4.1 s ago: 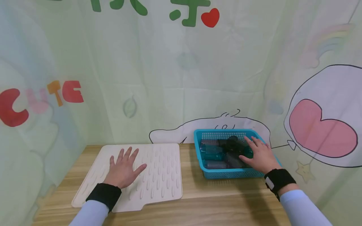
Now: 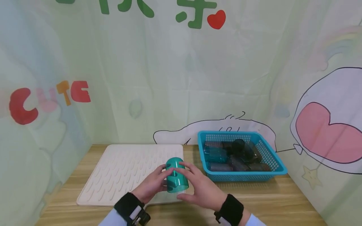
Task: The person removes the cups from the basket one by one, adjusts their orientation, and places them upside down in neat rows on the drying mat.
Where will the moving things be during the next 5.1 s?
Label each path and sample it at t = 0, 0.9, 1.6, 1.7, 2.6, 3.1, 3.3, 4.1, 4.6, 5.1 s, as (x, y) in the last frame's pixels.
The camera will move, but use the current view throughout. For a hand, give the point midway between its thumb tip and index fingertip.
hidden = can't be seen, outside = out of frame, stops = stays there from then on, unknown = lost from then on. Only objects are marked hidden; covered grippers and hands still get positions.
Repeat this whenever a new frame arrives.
teal translucent cup: (176, 175) (158, 163) (131, 145) (127, 143) (114, 144) stops
left hand: (165, 165) (150, 155) (121, 140) (117, 138) (105, 140) unknown
right hand: (169, 181) (171, 196) (170, 199) (170, 199) (172, 198) (172, 199) (172, 198) stops

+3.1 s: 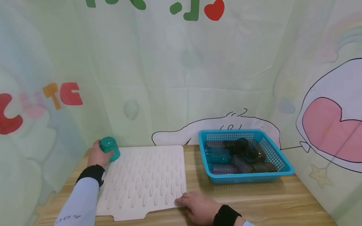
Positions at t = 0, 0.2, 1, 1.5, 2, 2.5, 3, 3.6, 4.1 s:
right hand: (174, 205) (173, 204) (173, 204) (174, 202) (174, 201) (174, 201) (173, 203) (198, 165) (232, 142)

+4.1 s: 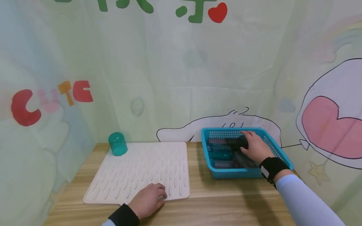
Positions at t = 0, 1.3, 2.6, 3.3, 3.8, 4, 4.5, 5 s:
smoky gray translucent cup: (243, 143) (243, 144) (225, 143) (207, 149) (194, 160) (191, 166) (187, 177) (183, 187)
left hand: (160, 199) (160, 199) (160, 198) (160, 198) (161, 197) (161, 196) (164, 180) (165, 173)
right hand: (233, 139) (238, 143) (220, 143) (202, 149) (190, 159) (187, 165) (182, 175) (177, 184)

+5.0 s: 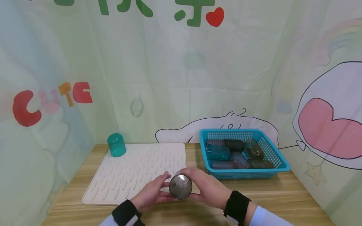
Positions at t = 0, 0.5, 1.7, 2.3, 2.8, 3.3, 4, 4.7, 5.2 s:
smoky gray translucent cup: (180, 186) (177, 194) (172, 184) (164, 169) (156, 160) (142, 146) (136, 143) stops
left hand: (163, 173) (169, 177) (161, 172) (154, 160) (149, 154) (133, 142) (128, 139) stops
right hand: (175, 184) (172, 189) (176, 184) (175, 192) (176, 199) stops

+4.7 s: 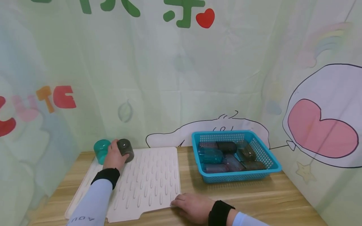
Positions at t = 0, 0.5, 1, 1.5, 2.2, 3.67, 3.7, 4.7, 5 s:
left hand: (117, 146) (118, 147) (116, 145) (124, 152) (145, 196) (149, 209) stops
right hand: (168, 207) (168, 207) (168, 208) (168, 207) (168, 207) (187, 164) (189, 162) (196, 153) (196, 153)

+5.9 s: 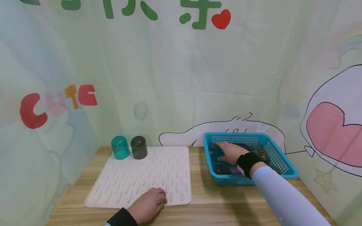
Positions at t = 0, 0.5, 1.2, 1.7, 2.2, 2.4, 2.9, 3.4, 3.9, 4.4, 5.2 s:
teal translucent cup: (220, 154) (224, 155) (217, 165) (211, 173) (204, 183) (202, 187) (201, 191) (194, 189) (186, 182) (186, 183) (185, 186)
left hand: (160, 203) (159, 203) (160, 204) (164, 195) (181, 181) (184, 184) (187, 187) (181, 186) (174, 181) (174, 182) (182, 185)
right hand: (209, 151) (210, 148) (202, 152) (195, 162) (187, 172) (185, 176) (184, 179) (187, 175) (187, 178) (185, 177) (179, 179)

